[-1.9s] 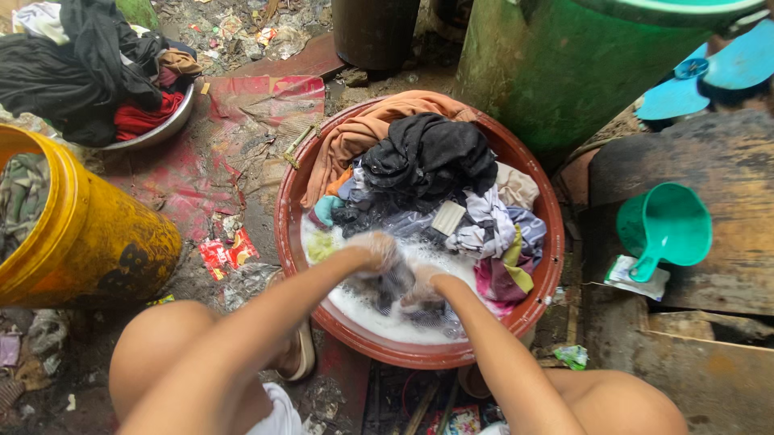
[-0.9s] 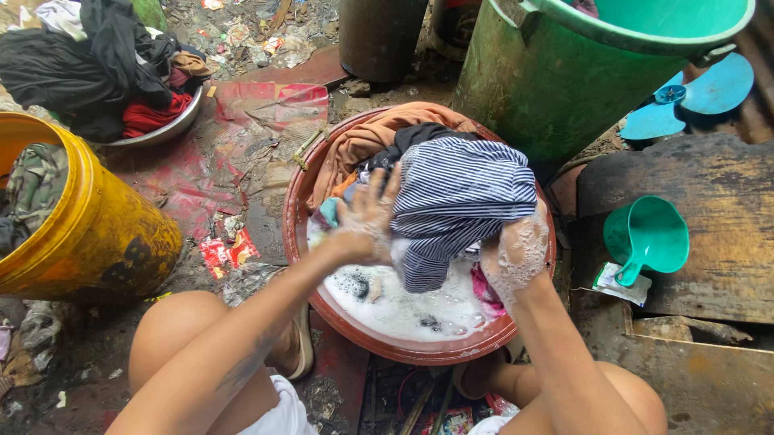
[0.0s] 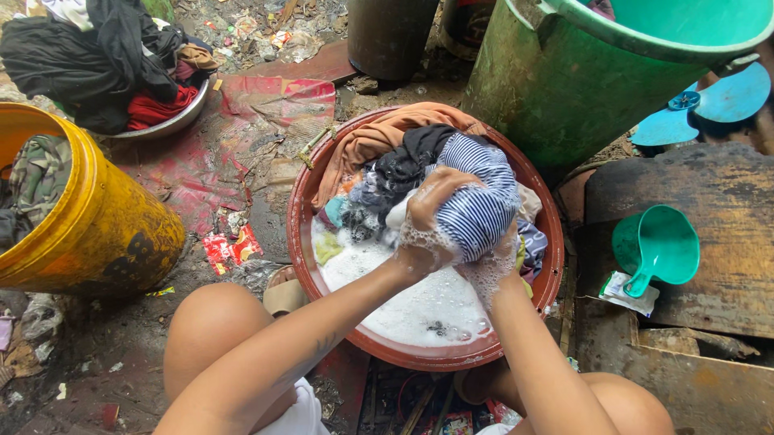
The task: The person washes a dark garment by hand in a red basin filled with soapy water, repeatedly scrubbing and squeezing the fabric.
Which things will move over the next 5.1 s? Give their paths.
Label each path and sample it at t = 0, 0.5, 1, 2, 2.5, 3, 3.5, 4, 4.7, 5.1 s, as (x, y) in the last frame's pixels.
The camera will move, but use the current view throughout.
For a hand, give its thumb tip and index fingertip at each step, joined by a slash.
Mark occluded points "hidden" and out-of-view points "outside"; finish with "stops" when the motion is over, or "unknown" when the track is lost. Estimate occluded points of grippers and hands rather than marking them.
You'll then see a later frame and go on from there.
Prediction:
blue and white striped garment: (474, 199) (466, 183) (454, 188) (449, 192) (446, 196) (442, 210) (466, 211) (454, 189) (439, 211) (430, 244)
left hand: (483, 233)/(478, 187) (386, 192)/(418, 169) (398, 191)/(429, 184) (416, 171)/(436, 182) (412, 167)/(443, 168) (409, 184)/(443, 193) (425, 180)/(455, 193) (416, 164)/(427, 154) (432, 182)/(467, 198) (461, 202)/(486, 210)
right hand: (510, 195)/(465, 184) (519, 166)/(495, 150) (499, 167)/(477, 154) (486, 155)/(460, 158) (465, 170)/(458, 156) (450, 189)/(448, 192) (490, 166)/(502, 148) (466, 163)/(493, 148) (424, 215)/(429, 183) (406, 242)/(408, 224)

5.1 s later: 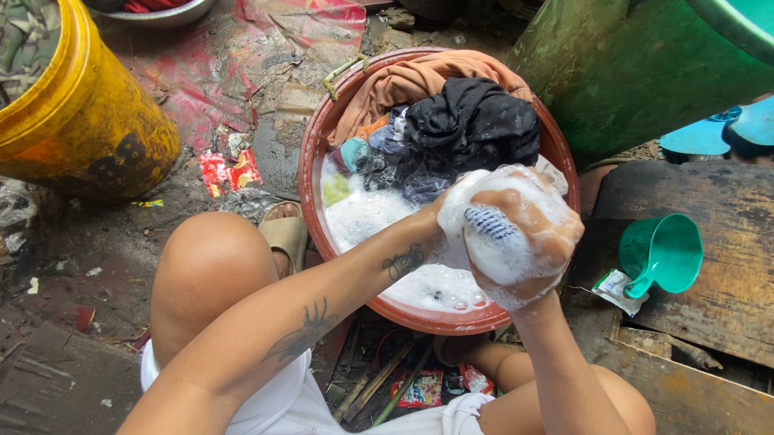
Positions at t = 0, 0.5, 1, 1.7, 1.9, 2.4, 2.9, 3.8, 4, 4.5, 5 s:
blue and white striped garment: (486, 226) (467, 245) (470, 260) (530, 202) (530, 177) outside outside hidden hidden hidden hidden
white soap bar: hidden hidden hidden hidden hidden (515, 213) (515, 213) (479, 209) (474, 209) (459, 237) hidden
left hand: (517, 184)/(541, 199) (514, 205)/(538, 209) (497, 236)/(513, 234) (527, 213)/(505, 127) (523, 181)/(491, 129) outside (464, 214)/(458, 191) (383, 237)/(377, 223) (386, 238)/(374, 230) (393, 236)/(391, 224) (387, 235)/(392, 224)
right hand: (463, 219)/(473, 199) (444, 238)/(449, 217) (451, 247)/(457, 237) (584, 186)/(557, 170) (558, 186)/(561, 168) outside (504, 235)/(505, 218) (471, 215)/(472, 187) (482, 215)/(476, 193) (459, 231)/(460, 228) (423, 306)/(432, 300)

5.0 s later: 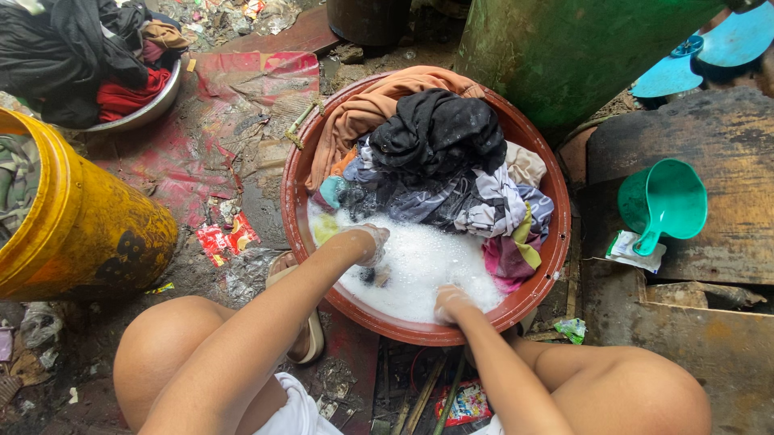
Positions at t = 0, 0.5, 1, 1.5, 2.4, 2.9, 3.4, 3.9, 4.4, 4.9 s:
small black garment: hidden (445, 201) (439, 181) (431, 217) (440, 192) (420, 177) (432, 185) (420, 150) (416, 149) (406, 158)
white soap bar: hidden hidden hidden (508, 212) (479, 218) (516, 184) (522, 210) (514, 188) (477, 201) (499, 219)
left hand: (373, 253)/(376, 240) (433, 236)/(423, 209) (402, 177)/(405, 172) (383, 224)/(392, 195) (444, 180)/(459, 160) (383, 159)/(399, 141) (390, 161)/(401, 147) (409, 163)/(380, 97) (399, 122)/(413, 116) (388, 153)/(386, 151)
right hand: (432, 310)/(439, 302) (464, 198)/(438, 190) (489, 196)/(501, 160) (495, 173)/(487, 157) (463, 182)/(455, 181) (477, 172)/(478, 173) (505, 178)/(491, 154) (482, 173)/(480, 159) (454, 194)/(461, 188) (452, 208)/(462, 201)

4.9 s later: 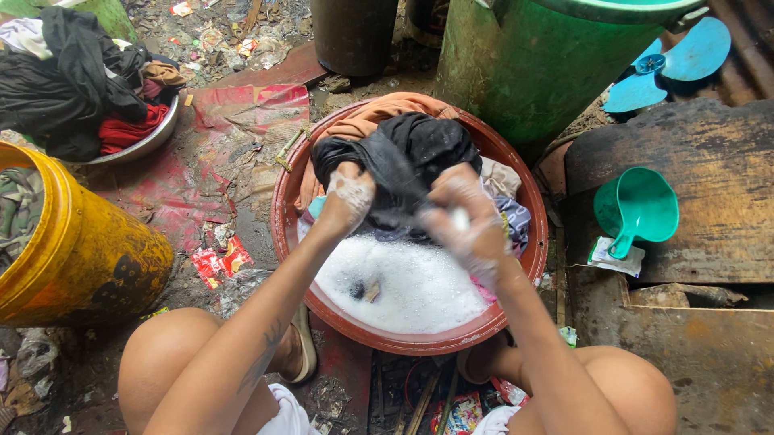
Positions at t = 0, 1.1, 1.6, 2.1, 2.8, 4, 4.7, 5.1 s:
small black garment: (387, 175) (377, 176) (381, 173) (480, 187) (451, 224) (377, 187) (356, 217) (369, 223)
white soap bar: (460, 220) (399, 275) (444, 252) (505, 220) hidden (423, 214) (443, 305) (386, 189)
left hand: (374, 173)/(372, 171) (310, 150)/(375, 152) (322, 122)/(381, 128) (379, 207)/(383, 214) (409, 231)/(420, 228) (393, 215)/(394, 212) (381, 217)/(379, 221) (392, 197)/(402, 200)
right hand: (425, 216)/(433, 209) (395, 247)/(377, 262) (437, 192)/(421, 186) (480, 203)/(483, 177) (482, 195)/(469, 194) (411, 203)/(416, 187) (439, 283)/(428, 283) (400, 191)/(393, 175)

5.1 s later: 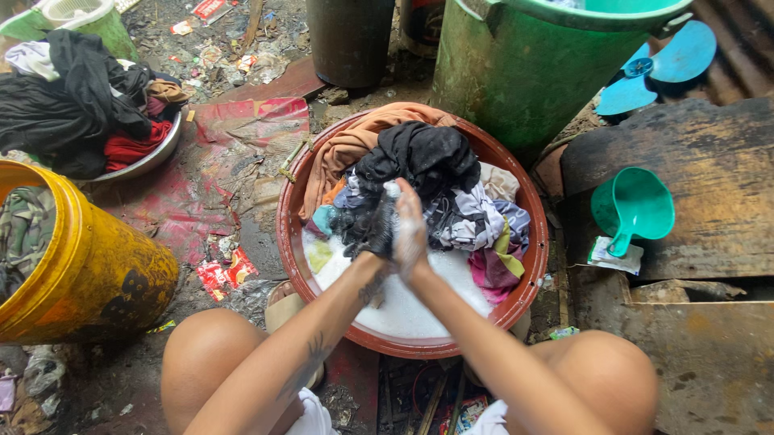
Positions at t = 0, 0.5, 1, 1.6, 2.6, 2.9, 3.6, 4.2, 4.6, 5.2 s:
small black garment: (377, 226) (398, 224) (400, 211) (399, 220) (375, 207) (384, 198) (399, 204) (394, 213) (398, 203) (379, 166)
white soap bar: (393, 192) hidden hidden hidden hidden hidden hidden hidden (456, 212) (457, 214)
left hand: (399, 200)/(409, 203) (401, 183)/(422, 186) (409, 170)/(424, 167) (424, 205)/(425, 179) (351, 150)/(381, 155) (374, 160)/(409, 166) (425, 231)/(420, 200) (412, 212)/(428, 207) (390, 163)/(417, 164) (346, 146)/(381, 140)
right hand: (407, 194)/(400, 179) (422, 199)/(413, 177) (423, 198)/(400, 195) (426, 189)/(415, 175) (430, 183)/(426, 201) (461, 161)/(451, 173) (438, 189)/(425, 167) (430, 197)/(417, 183) (470, 178)/(450, 177) (441, 177)/(429, 175)

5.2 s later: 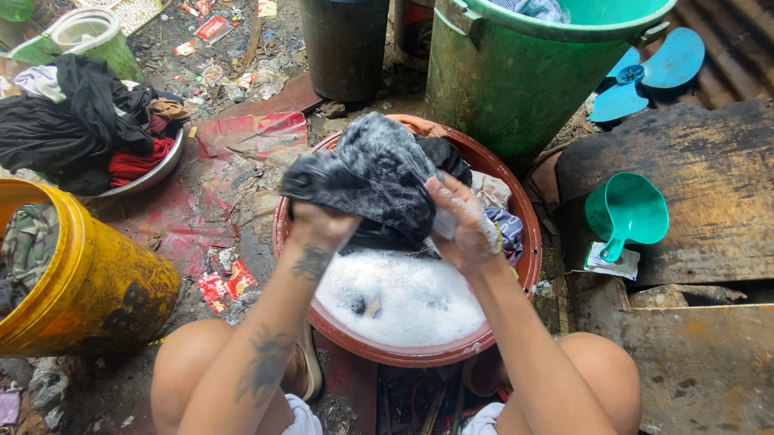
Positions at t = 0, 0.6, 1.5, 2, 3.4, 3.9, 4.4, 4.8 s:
small black garment: (369, 179) (416, 230) (380, 235) (415, 255) (385, 251) (411, 235) (380, 238) (380, 227)
white soap bar: (444, 224) (454, 193) hidden hidden hidden hidden hidden (415, 251)
left hand: (337, 160)/(371, 153) (420, 228)/(431, 234) (385, 203)/(405, 204) (420, 218)/(436, 225) (394, 217)/(406, 213) (434, 208)/(450, 210) (419, 215)/(419, 210) (397, 186)/(387, 164)
right hand: (427, 188)/(416, 186) (416, 187)/(412, 182) (406, 215)/(401, 196) (434, 210)/(413, 205) (407, 216)/(401, 197) (437, 220)/(419, 216) (409, 226)/(405, 211) (423, 234)/(413, 224)

